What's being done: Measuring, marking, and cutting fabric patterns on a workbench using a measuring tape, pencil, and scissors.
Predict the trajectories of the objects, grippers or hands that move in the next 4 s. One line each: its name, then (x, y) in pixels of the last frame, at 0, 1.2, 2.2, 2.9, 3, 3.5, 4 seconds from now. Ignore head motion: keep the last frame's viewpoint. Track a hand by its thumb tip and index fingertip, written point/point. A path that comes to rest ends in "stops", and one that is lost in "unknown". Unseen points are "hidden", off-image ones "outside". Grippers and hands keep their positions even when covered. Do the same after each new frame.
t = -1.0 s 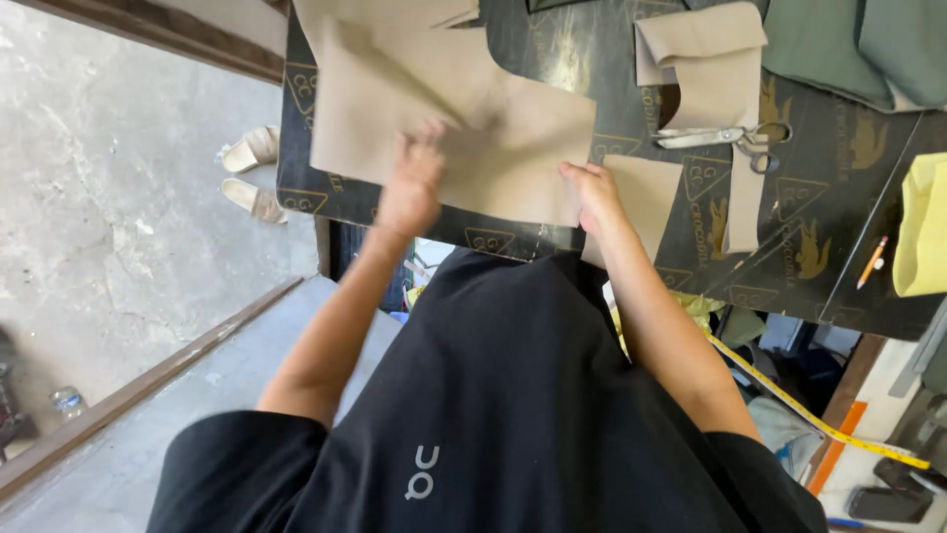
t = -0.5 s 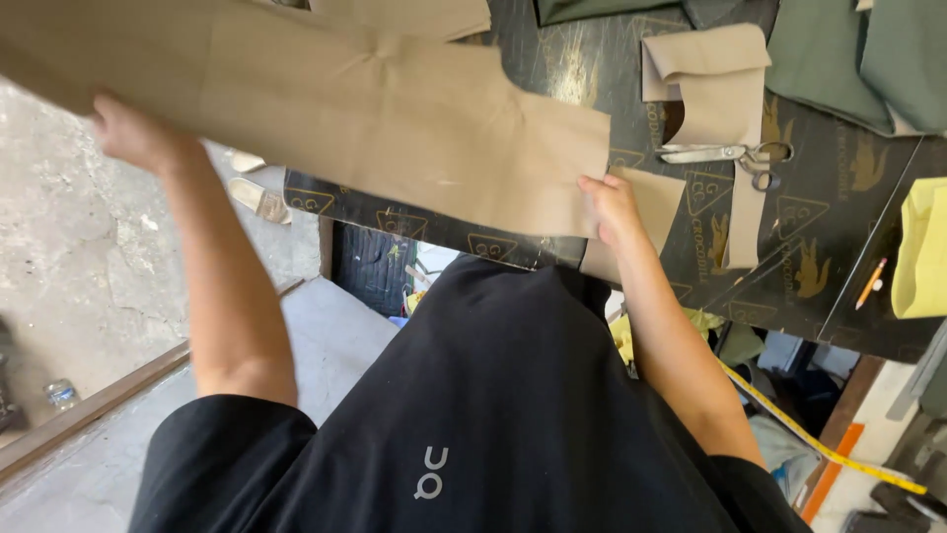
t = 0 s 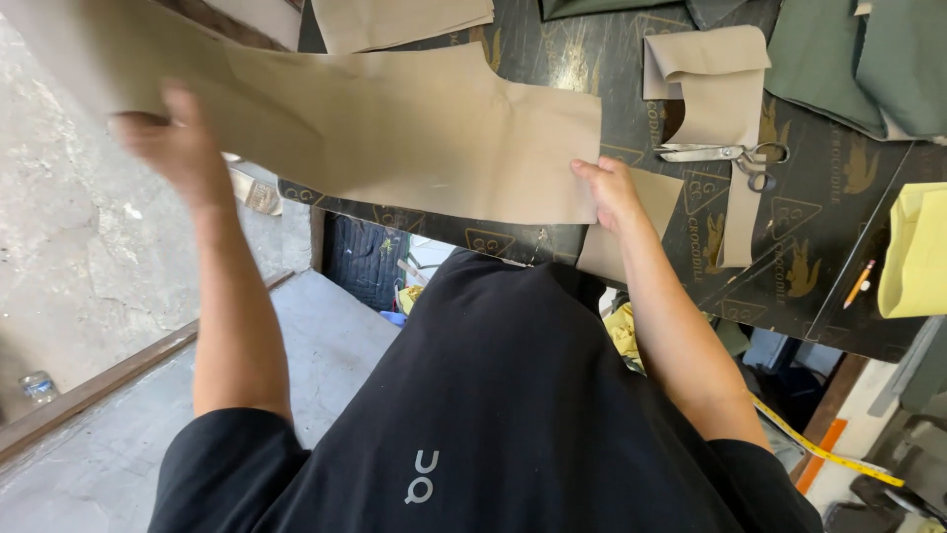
large beige trouser fabric panel: (363, 130) (512, 126) (576, 260) stops
small beige fabric rectangle: (647, 219) (647, 219) (626, 228) (640, 234) stops
metal tailor scissors: (732, 154) (732, 154) (718, 268) (686, 338) (682, 327) (674, 309) (671, 308)
left hand: (185, 96)/(173, 76) (545, 176)/(522, 131) (621, 260)/(619, 264) (634, 263)/(617, 205) (636, 268)/(619, 206) (636, 273)/(620, 208) (634, 278)/(622, 214)
right hand: (571, 163)/(573, 163) (585, 184)/(576, 177) (722, 312)/(716, 306) (687, 364)/(710, 380) (684, 354)/(699, 370) (657, 338)/(683, 347) (653, 335)/(681, 349)

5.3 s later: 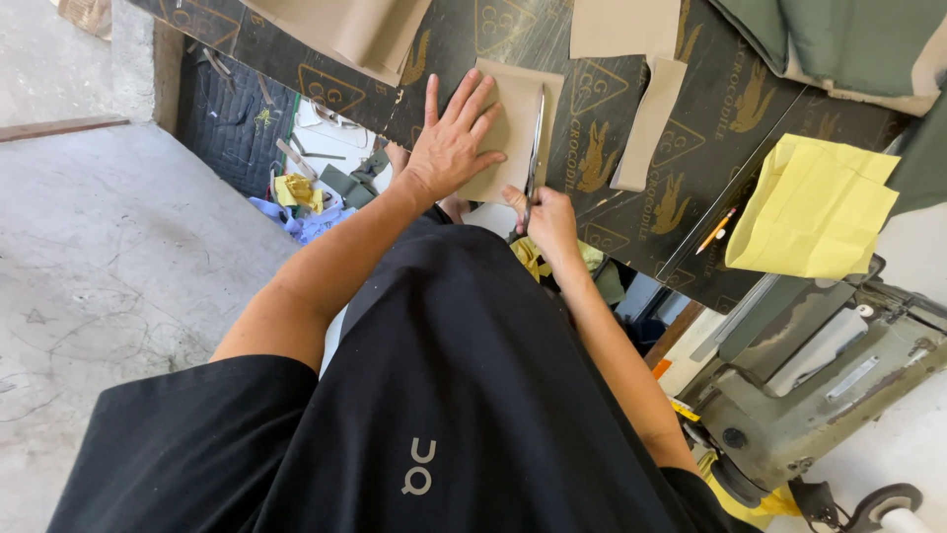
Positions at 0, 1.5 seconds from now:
small beige fabric rectangle: (507, 133) (484, 85)
metal tailor scissors: (533, 166) (541, 221)
left hand: (503, 158)/(496, 104) (455, 111)/(505, 98)
right hand: (504, 185)/(527, 213) (528, 247)/(518, 267)

